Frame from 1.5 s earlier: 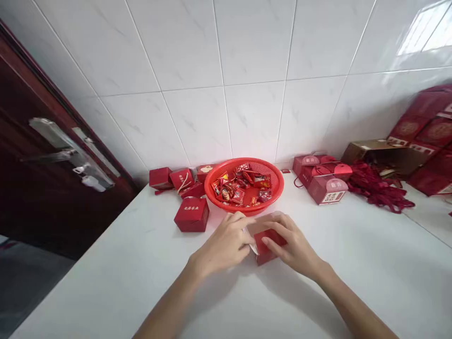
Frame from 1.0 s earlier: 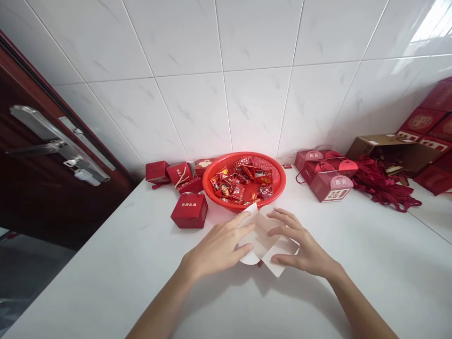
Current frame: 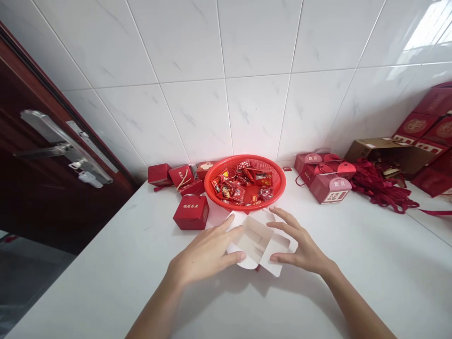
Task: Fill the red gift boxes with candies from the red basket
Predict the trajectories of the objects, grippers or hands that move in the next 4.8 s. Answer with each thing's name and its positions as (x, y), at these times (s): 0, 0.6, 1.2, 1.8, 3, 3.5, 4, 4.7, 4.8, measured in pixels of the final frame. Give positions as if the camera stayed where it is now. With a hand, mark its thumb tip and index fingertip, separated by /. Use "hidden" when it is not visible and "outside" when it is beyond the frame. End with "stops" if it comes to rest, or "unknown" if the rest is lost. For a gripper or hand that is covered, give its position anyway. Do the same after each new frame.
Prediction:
left hand: (245, 252)/(246, 235) (229, 186)/(232, 183) (241, 194)/(241, 182) (250, 175)/(251, 169) (241, 183)/(244, 183) (247, 192)/(249, 187) (258, 205)/(256, 198) (254, 190)/(255, 189) (250, 178)/(255, 178)
right hand: (270, 258)/(265, 227) (267, 184)/(266, 185) (258, 172)/(257, 174) (258, 174)/(258, 173) (261, 174)/(267, 174) (257, 171)/(269, 174) (262, 174)/(268, 167) (265, 167)/(267, 169) (266, 166)/(269, 169)

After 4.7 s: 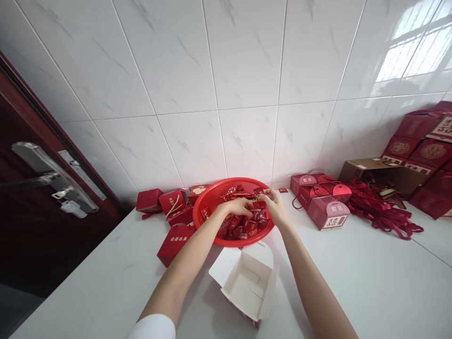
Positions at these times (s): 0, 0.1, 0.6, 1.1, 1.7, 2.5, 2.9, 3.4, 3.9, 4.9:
left hand: (250, 218)/(251, 216) (245, 204)/(250, 204) (242, 198)/(249, 192) (243, 198)/(253, 203) (256, 227)/(264, 220) (255, 221)/(253, 217) (254, 221)/(263, 215) (256, 222)/(256, 220) (248, 208)/(244, 207) unknown

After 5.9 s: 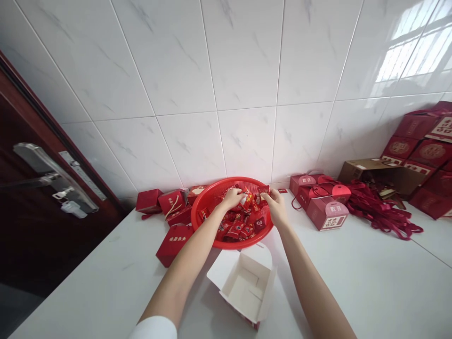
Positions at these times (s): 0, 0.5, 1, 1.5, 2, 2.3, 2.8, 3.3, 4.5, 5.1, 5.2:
red gift box with white folding flaps: (246, 285) (246, 285) (246, 285) (246, 285) (246, 285) (246, 285) (246, 285) (246, 285) (249, 293) (254, 297) (253, 299)
handful of red wrapped candies: (262, 193) (264, 194) (264, 194) (264, 194) (264, 194) (260, 193) (269, 190) (279, 189) (247, 242) (254, 309) (254, 309)
left hand: (244, 195)/(242, 200) (236, 193)/(236, 199) (247, 205)/(252, 207) (241, 216)/(246, 213) (250, 218)/(247, 213) (250, 194)/(252, 193) (260, 199)/(267, 193) (255, 214)/(258, 215) (224, 292)/(226, 269) (230, 307)/(235, 270) (231, 308)/(236, 271)
right hand: (261, 193)/(261, 194) (263, 191)/(262, 192) (263, 192)/(263, 193) (263, 191)/(263, 193) (263, 191)/(263, 193) (266, 188)/(266, 190) (272, 184)/(272, 187) (281, 181)/(282, 185) (246, 255)/(247, 261) (259, 259)/(253, 244) (269, 272)/(260, 246)

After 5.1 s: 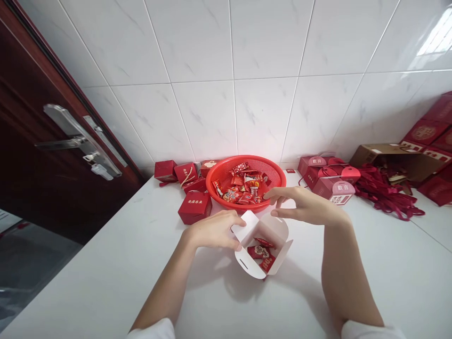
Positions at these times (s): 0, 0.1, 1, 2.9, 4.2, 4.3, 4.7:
red gift box with white folding flaps: (261, 247) (261, 247) (263, 251) (362, 190) stops
left hand: (242, 250)/(245, 227) (243, 250)/(246, 228) (262, 249)/(254, 239) (290, 269)/(291, 250) (244, 216)/(249, 212) (223, 191)/(221, 191) (202, 208)/(196, 183)
right hand: (270, 215)/(264, 206) (278, 225)/(270, 208) (279, 240)/(270, 238) (352, 177)/(356, 179) (307, 214)/(318, 229) (299, 220)/(309, 233) (293, 225)/(298, 236)

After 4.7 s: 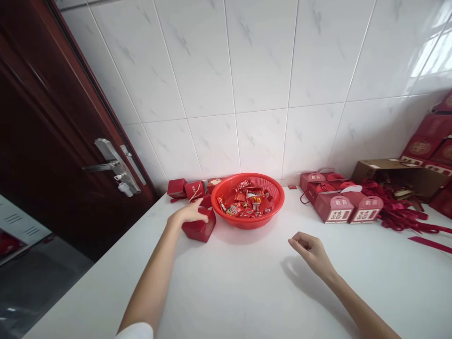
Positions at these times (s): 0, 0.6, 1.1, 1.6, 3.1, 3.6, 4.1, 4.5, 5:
red gift box with cord handles: (200, 224) (252, 239) (257, 247) (259, 257) (256, 255) (259, 256) stops
small bunch of red wrapped candies: hidden hidden hidden hidden hidden hidden (250, 193) (262, 185) (266, 186)
left hand: (207, 221)/(203, 199) (239, 259)/(254, 222) (261, 248)/(266, 227) (256, 236)/(261, 249) (229, 249)/(246, 236) (237, 216)/(246, 213) (252, 199)/(249, 200) (257, 183)/(261, 183) (256, 221)/(260, 212)
right hand: (289, 238)/(296, 251) (272, 233)/(265, 227) (265, 251)/(270, 237) (256, 271)/(252, 238) (275, 252)/(266, 232) (278, 235)/(269, 218) (264, 192)/(264, 190) (257, 188)/(260, 188) (265, 183)/(264, 188)

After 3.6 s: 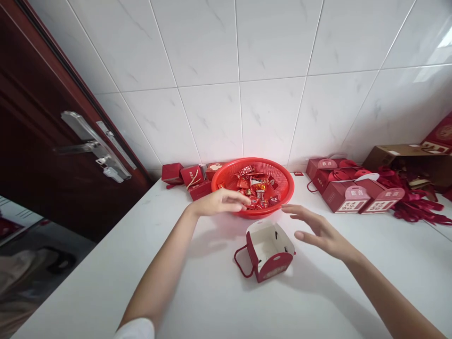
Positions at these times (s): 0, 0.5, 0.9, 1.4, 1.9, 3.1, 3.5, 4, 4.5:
small bunch of red wrapped candies: hidden (254, 180) (270, 172) (276, 174) (277, 175) (272, 178) (274, 177) (275, 178) (279, 174)
left hand: (243, 209)/(253, 204) (257, 186)/(253, 188) (264, 170)/(268, 169) (261, 211)/(264, 200) (255, 189)/(255, 188) (259, 178)/(263, 176) (262, 174)/(261, 165) (262, 175)/(262, 165) (254, 170)/(257, 172)
right hand: (293, 233)/(280, 211) (274, 181)/(273, 178) (265, 176)/(267, 176) (275, 170)/(272, 175) (274, 173)/(272, 177) (272, 175)/(270, 181) (272, 174)/(270, 177) (274, 175)/(271, 175) (278, 173)/(274, 173)

